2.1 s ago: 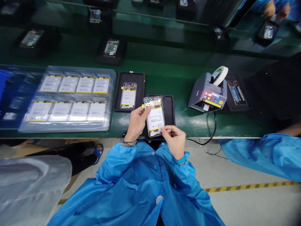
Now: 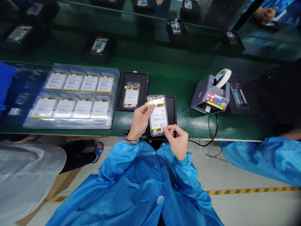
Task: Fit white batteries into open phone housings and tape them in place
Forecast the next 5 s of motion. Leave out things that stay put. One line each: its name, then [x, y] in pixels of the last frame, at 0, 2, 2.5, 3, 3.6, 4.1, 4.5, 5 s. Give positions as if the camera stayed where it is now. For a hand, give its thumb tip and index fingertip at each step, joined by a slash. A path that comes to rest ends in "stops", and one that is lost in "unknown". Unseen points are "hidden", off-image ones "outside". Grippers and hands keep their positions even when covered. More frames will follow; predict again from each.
open phone housing: [158, 115] [172, 52] [134, 48] stops
black phone tray: [164, 115] [172, 57] [135, 50] stops
open phone housing: hidden hidden hidden outside [178, 120] [172, 115] stops
black phone tray: hidden hidden hidden outside [176, 120] [170, 115] stops
left hand: [156, 106]/[156, 106] [170, 74]/[169, 69] [36, 117]/[35, 113] [41, 101]/[36, 110] [135, 79]/[129, 73] [149, 68]/[142, 59] unknown

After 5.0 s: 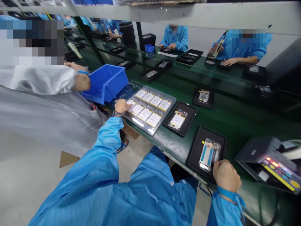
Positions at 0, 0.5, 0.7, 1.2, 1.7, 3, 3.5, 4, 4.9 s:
open phone housing: [209, 155] [208, 151] [205, 148] [204, 152] [204, 153] [198, 165] [199, 167] [200, 170] [202, 171]
white battery with yellow edges: [130, 105] [133, 102] [156, 112] [207, 154] [206, 155] [200, 169] [200, 171] [202, 174] [204, 174]
left hand: [134, 104]/[125, 105] [132, 98]/[126, 100] [156, 112]/[149, 112] [202, 152]/[197, 146] [202, 154]/[197, 142] [203, 162]/[199, 159] [202, 163]/[199, 161] [202, 165]/[200, 163] [202, 166]/[202, 164]
right hand: [217, 160]/[217, 163] [213, 153]/[212, 157] [211, 153]/[208, 155] [210, 161]/[204, 158] [209, 162]/[205, 159] [205, 165]/[203, 162] [205, 165]/[203, 166] [207, 169]/[204, 169] [208, 170]/[205, 170]

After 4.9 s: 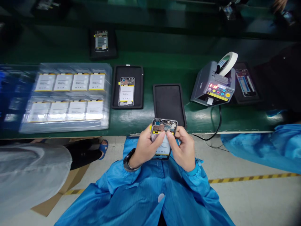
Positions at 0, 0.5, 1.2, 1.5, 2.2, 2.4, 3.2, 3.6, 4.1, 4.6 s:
open phone housing: [163, 138] [164, 138] [163, 138] [163, 138] [154, 123] [154, 124] [155, 119] [158, 114] [155, 112] [155, 111]
white battery with yellow edges: [162, 145] [163, 145] [163, 145] [162, 146] [154, 125] [154, 126] [156, 122] [158, 116] [156, 115] [156, 115]
small piece of white tape: [210, 101] [210, 101] [210, 101] [210, 101] [210, 101] [211, 101] [211, 102] [174, 124] [161, 125] [158, 127]
left hand: [163, 132]/[164, 129] [163, 133]/[164, 131] [165, 132]/[164, 130] [165, 133]/[164, 131] [158, 112]/[154, 113] [159, 114]/[155, 114] [158, 112]/[155, 110] [161, 107]/[158, 106] [158, 104]/[155, 102] [158, 105]/[156, 103]
right hand: [168, 133]/[167, 133] [169, 135]/[167, 130] [168, 134]/[167, 132] [169, 134]/[168, 135] [212, 101]/[212, 107] [211, 101]/[211, 108] [211, 101]/[212, 106] [178, 122]/[179, 125] [163, 125]/[164, 128] [159, 127]/[167, 120]

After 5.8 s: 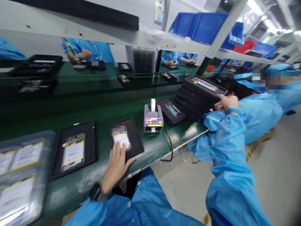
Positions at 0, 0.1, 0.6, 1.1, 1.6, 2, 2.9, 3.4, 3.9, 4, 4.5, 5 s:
open phone housing: [121, 137] [120, 126] [80, 111] stops
black phone tray: [127, 139] [127, 126] [83, 113] stops
white battery with yellow edges: [122, 141] [121, 129] [79, 112] stops
open phone housing: [205, 84] hidden hidden hidden [117, 157] [115, 157] [118, 157] [115, 159] [109, 176] [107, 178] [106, 182] [106, 185]
black phone tray: [206, 87] hidden hidden hidden [104, 173] [101, 174] [96, 165] stops
white battery with yellow edges: hidden hidden hidden hidden hidden [31, 156] [112, 163] [118, 161] [113, 178] [111, 181] [110, 188] [111, 193]
left hand: [134, 157]/[126, 144] [132, 141]/[125, 131] [84, 118]/[82, 118] outside outside [48, 148]/[27, 161] [115, 161]/[110, 158] [118, 161]/[109, 153] [114, 166]/[117, 161] [113, 168]/[116, 163] [113, 173]/[115, 169] [115, 177]/[116, 174]

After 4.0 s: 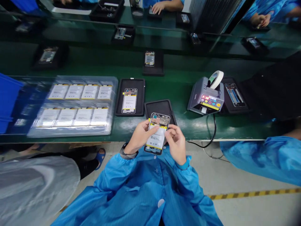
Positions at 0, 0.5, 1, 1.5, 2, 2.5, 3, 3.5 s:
open phone housing: [157, 133] [158, 136] [160, 139] [160, 140] [159, 137] [156, 130] [158, 122] [158, 118]
white battery with yellow edges: [156, 136] [156, 141] [159, 146] [159, 147] [158, 141] [156, 132] [158, 123] [159, 121]
small piece of white tape: [204, 110] [204, 110] [204, 110] [204, 110] [204, 110] [204, 110] [197, 115] [163, 131]
left hand: [161, 127]/[160, 124] [162, 132]/[160, 129] [164, 136]/[162, 133] [163, 136]/[162, 134] [162, 129]/[160, 128] [158, 127]/[156, 122] [157, 122]/[155, 116] [157, 119]/[155, 112]
right hand: [164, 133]/[166, 129] [164, 134]/[165, 130] [165, 135]/[166, 136] [165, 136]/[166, 137] [175, 124]/[176, 127] [205, 110]/[205, 115] [196, 117]/[196, 119] [164, 132]/[164, 134]

